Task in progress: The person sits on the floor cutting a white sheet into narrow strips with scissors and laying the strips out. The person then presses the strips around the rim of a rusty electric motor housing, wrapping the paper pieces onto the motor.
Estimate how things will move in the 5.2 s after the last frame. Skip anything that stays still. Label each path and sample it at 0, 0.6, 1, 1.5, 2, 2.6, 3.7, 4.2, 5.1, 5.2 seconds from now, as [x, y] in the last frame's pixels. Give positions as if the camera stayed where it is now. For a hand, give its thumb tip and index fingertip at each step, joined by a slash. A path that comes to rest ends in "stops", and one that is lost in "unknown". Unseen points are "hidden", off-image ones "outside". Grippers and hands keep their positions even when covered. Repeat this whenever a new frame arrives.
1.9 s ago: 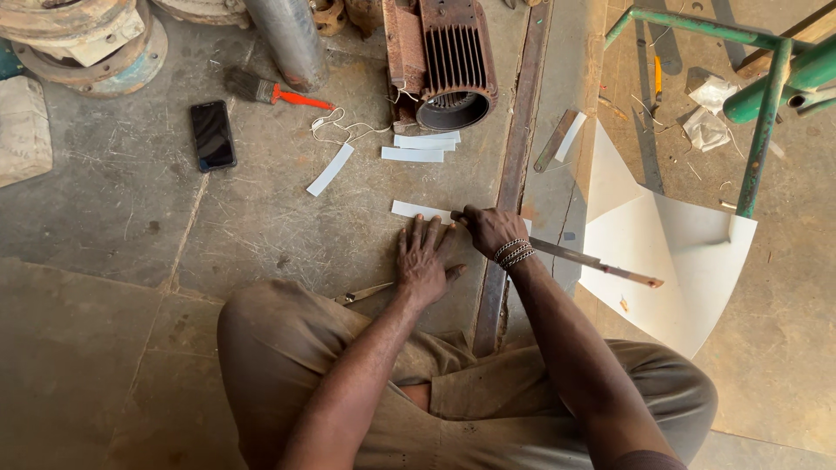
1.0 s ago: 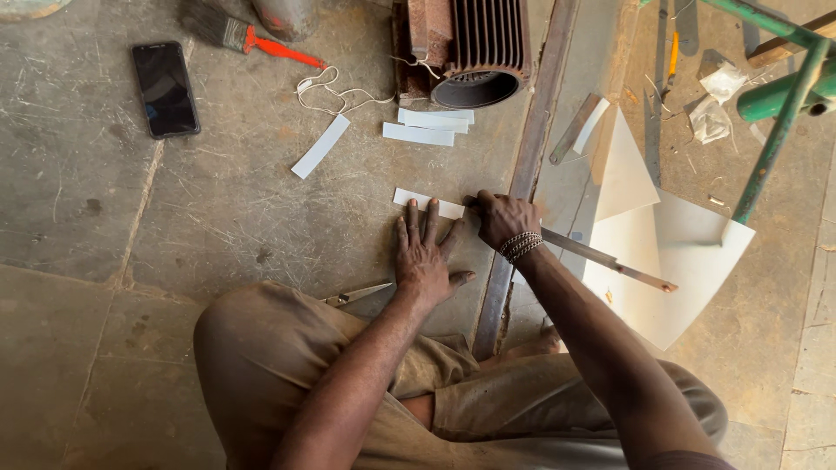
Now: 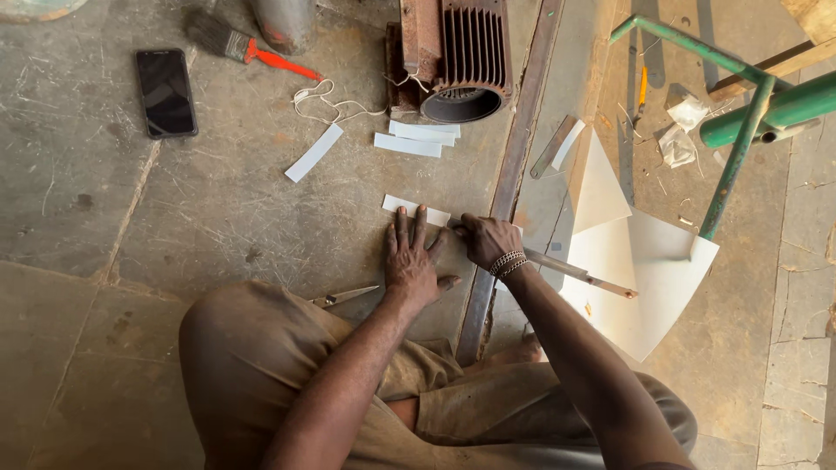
long metal cutting blade: [545, 261] [545, 263] [596, 297] [614, 280] [593, 280] [572, 280] [542, 262] [550, 259] stops
white paper strip: [417, 211] [414, 207] [409, 202] [412, 199] [396, 212] [410, 201] [420, 212] stops
left hand: [457, 282]/[443, 228] [451, 279]/[442, 223] [413, 208]/[372, 190] [417, 208]/[418, 173] [443, 259]/[419, 215] [459, 263]/[438, 215] [474, 286]/[449, 228] stops
right hand: [456, 226]/[463, 225] [452, 210]/[457, 205] [502, 219]/[505, 212] [521, 203]/[524, 208] [504, 202]/[507, 205] [474, 217]/[477, 217] [455, 219]/[461, 216] [462, 214]/[465, 208] [456, 221]/[457, 217] [454, 227]/[457, 218]

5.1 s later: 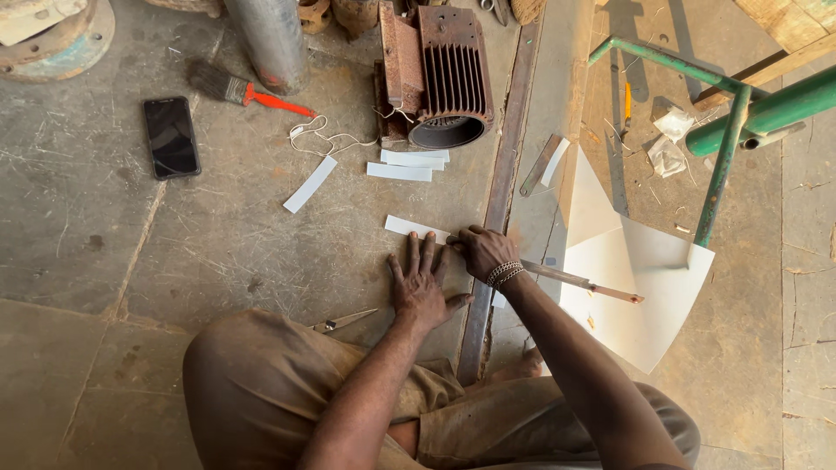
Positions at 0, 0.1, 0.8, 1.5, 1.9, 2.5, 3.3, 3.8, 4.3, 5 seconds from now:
long metal cutting blade: [546, 272] [547, 272] [538, 168] [527, 159] stops
white paper strip: [418, 230] [417, 232] [411, 231] [405, 216] [402, 229] [456, 252] [471, 258] [486, 255] [478, 265] [452, 233]
left hand: [474, 299]/[445, 246] [471, 302]/[444, 248] [462, 308]/[439, 242] [449, 281]/[432, 221] [433, 231]/[433, 204] [449, 229]/[448, 209] [470, 247]/[478, 240] [484, 252]/[491, 247] [466, 262]/[477, 265] [446, 225]/[451, 222]
right hand: [452, 241]/[452, 237] [450, 247]/[452, 238] [475, 227]/[464, 226] [477, 228]/[456, 187] [355, 234]/[365, 190] [455, 258]/[462, 199] [472, 264]/[474, 239] [486, 263]/[483, 246] [478, 278]/[477, 260] [454, 234]/[457, 228]

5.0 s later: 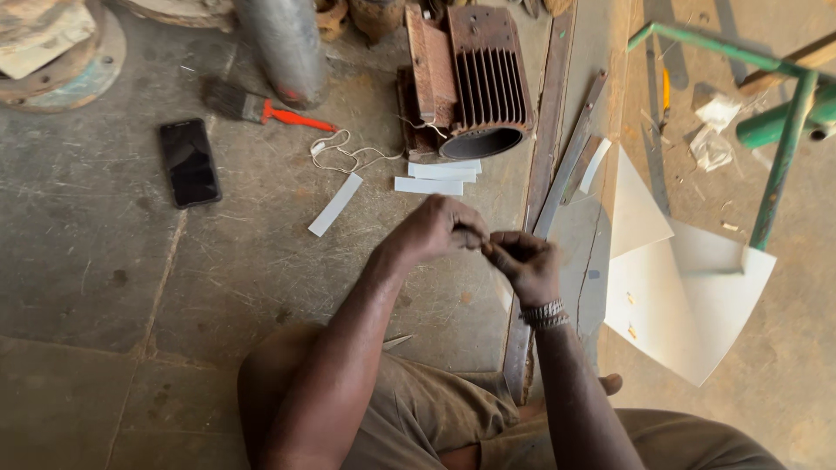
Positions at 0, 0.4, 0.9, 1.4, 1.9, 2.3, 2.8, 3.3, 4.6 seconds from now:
white paper strip: [485, 245] [481, 228] [477, 207] [473, 188] [474, 180] [470, 177] [464, 175] [459, 172] [457, 164]
left hand: [478, 237]/[483, 233] [460, 204]/[474, 201] [462, 208]/[461, 186] [459, 202]/[461, 187] [461, 209]/[465, 189] [428, 200]/[429, 191] [440, 199]/[431, 179] [437, 200]/[421, 179] [433, 200]/[419, 178]
right hand: [487, 247]/[490, 239] [478, 163]/[487, 171] [469, 165]/[480, 175] [461, 166]/[472, 170] [461, 166]/[476, 175] [459, 165]/[464, 176] [455, 168]/[464, 172] [453, 171]/[465, 174] [450, 178]/[459, 167]

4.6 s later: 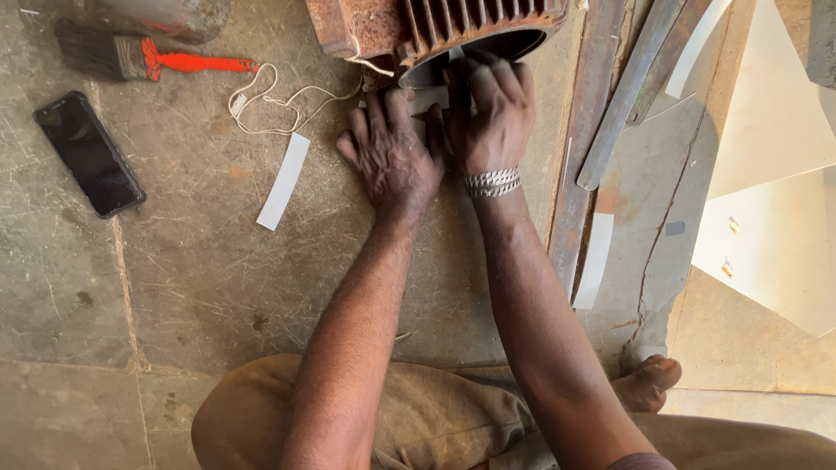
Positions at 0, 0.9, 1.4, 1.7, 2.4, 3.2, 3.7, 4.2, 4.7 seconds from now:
white paper strip: [457, 57] [453, 47] [452, 45] [452, 36] [452, 16] hidden hidden hidden hidden
white paper strip: hidden hidden hidden hidden [407, 112] [453, 167] [473, 171] [494, 200] [509, 222]
left hand: [433, 119]/[405, 91] [417, 111]/[406, 90] [420, 108]/[408, 84] [419, 107]/[410, 85] [394, 135]/[381, 113] [436, 133]/[425, 126] [470, 150]/[479, 145] [483, 184]/[492, 181] [468, 156]/[473, 145]
right hand: [450, 83]/[461, 64] [433, 115]/[452, 51] [429, 112]/[448, 48] [424, 113]/[449, 44] [420, 110]/[452, 21] [481, 172]/[481, 154] [472, 178]/[484, 143] [494, 207]/[499, 177] [491, 196]/[498, 179]

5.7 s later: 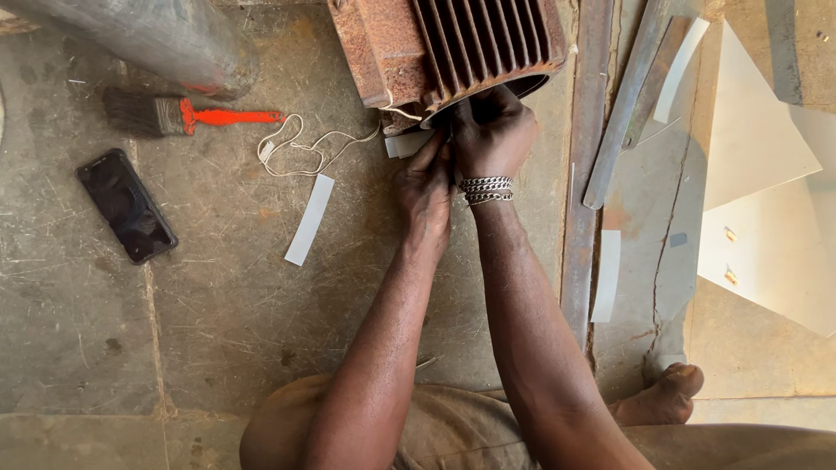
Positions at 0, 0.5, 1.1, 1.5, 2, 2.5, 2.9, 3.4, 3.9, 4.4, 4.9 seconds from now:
white paper strip: hidden hidden hidden hidden [466, 130] [487, 130] hidden hidden hidden hidden hidden
left hand: [446, 148]/[443, 126] [447, 141]/[446, 123] [447, 141]/[447, 124] [447, 143]/[446, 125] [447, 142]/[450, 129] [451, 127]/[456, 108] [408, 160]/[412, 146] [425, 161]/[411, 145] [424, 167]/[405, 141] [419, 174]/[398, 138] [415, 173]/[400, 140]
right hand: [464, 95]/[472, 99] [467, 93]/[472, 95] [458, 93]/[490, 68] [465, 92]/[508, 69] [453, 104]/[492, 91] [459, 106]/[477, 100] [450, 105]/[458, 116] [440, 110]/[451, 118] [436, 106]/[451, 121] [439, 107]/[455, 117] [442, 101]/[454, 122]

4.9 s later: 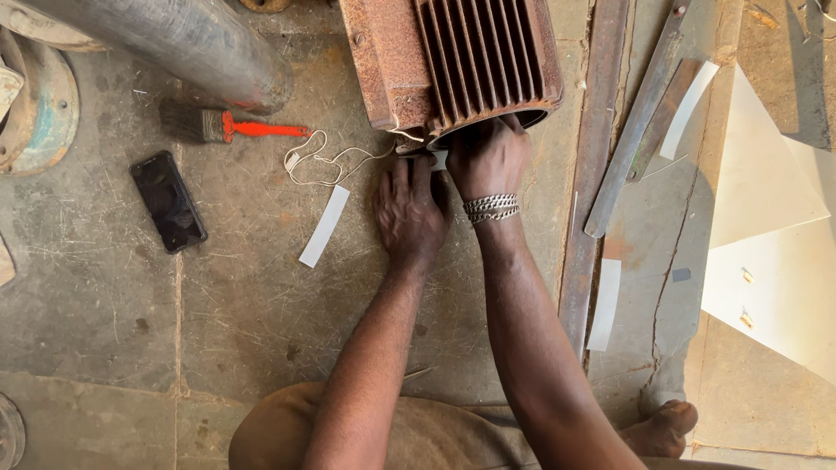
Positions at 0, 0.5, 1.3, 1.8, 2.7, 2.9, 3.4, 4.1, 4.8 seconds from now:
white paper strip: [324, 226] [324, 226] [324, 226] [324, 226] [324, 214] [339, 219] [538, 283] [525, 300] [517, 300]
left hand: [432, 190]/[420, 159] [434, 177]/[425, 155] [433, 175]/[428, 156] [432, 174]/[423, 148] [350, 193]/[325, 179] [366, 194]/[352, 189] [509, 247]/[500, 237] [509, 266]/[518, 259] [496, 262]/[505, 262]
right hand: [461, 125]/[471, 145] [448, 174]/[469, 133] [438, 176]/[460, 123] [443, 173]/[472, 120] [487, 213]/[504, 166] [505, 237]/[516, 199] [535, 229]/[525, 226] [511, 285]/[515, 258] [504, 285]/[507, 259]

